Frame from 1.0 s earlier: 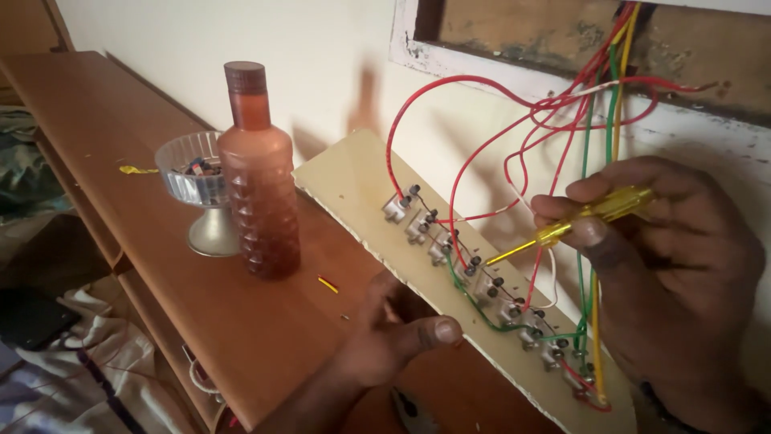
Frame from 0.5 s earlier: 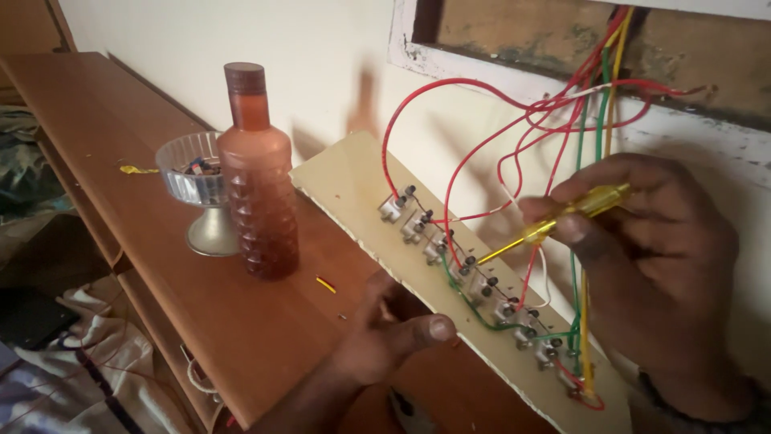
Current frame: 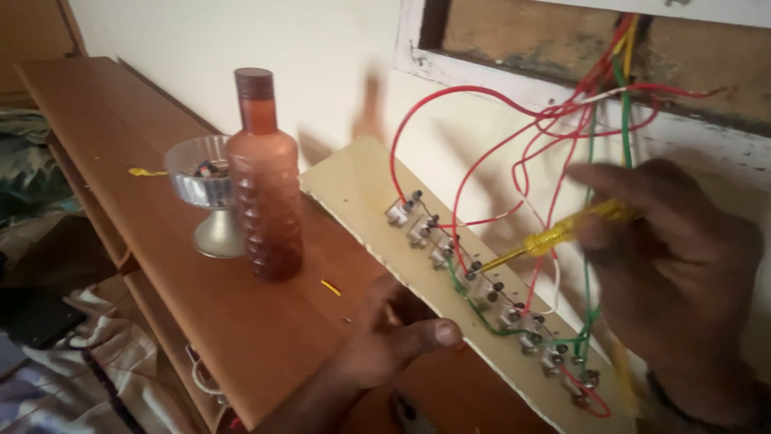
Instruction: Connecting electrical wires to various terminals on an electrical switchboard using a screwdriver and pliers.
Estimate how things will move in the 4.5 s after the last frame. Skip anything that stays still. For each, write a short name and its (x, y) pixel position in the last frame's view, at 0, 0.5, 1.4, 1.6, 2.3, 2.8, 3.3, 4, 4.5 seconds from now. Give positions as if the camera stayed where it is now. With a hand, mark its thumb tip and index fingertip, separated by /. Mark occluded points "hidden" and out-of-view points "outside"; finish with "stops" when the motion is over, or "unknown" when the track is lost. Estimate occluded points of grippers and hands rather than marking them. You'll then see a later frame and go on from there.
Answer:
cream switchboard panel: (467, 283) (469, 283) (468, 284) (469, 285) (465, 287) (468, 297) (486, 358) (497, 346) (492, 324)
yellow screwdriver: (557, 235) (551, 225) (550, 230) (557, 238) (553, 231) (535, 241) outside outside outside
left hand: (451, 331)/(456, 277) (451, 332)/(459, 277) (453, 331)/(459, 277) (452, 332)/(458, 275) (455, 336)/(458, 277) (454, 330)/(451, 278) (426, 312)/(446, 298) (416, 335)/(413, 331) (431, 283)/(430, 276)
right hand: (589, 217)/(588, 167) (600, 204)/(585, 160) (583, 208)/(576, 155) (580, 218)/(584, 172) (564, 201)/(581, 212) (570, 216)/(560, 199) outside outside outside

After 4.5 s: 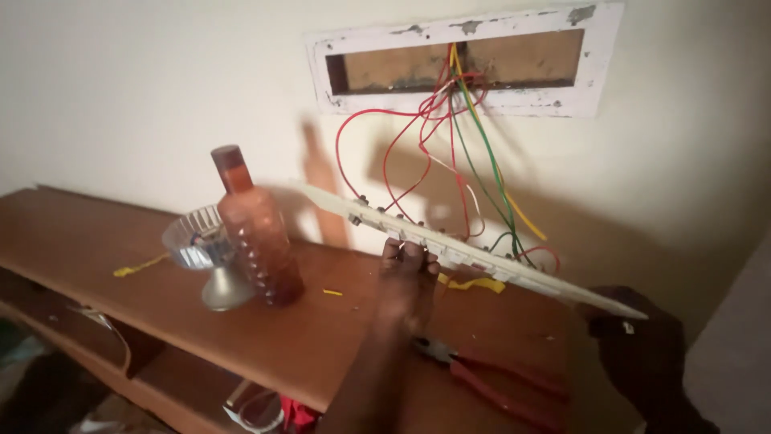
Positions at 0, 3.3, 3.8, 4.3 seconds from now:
yellow screwdriver: (628, 328) hidden hidden (611, 316)
left hand: (414, 242)/(411, 239) (460, 253)/(429, 237) (460, 262)/(429, 232) (447, 255)/(435, 226)

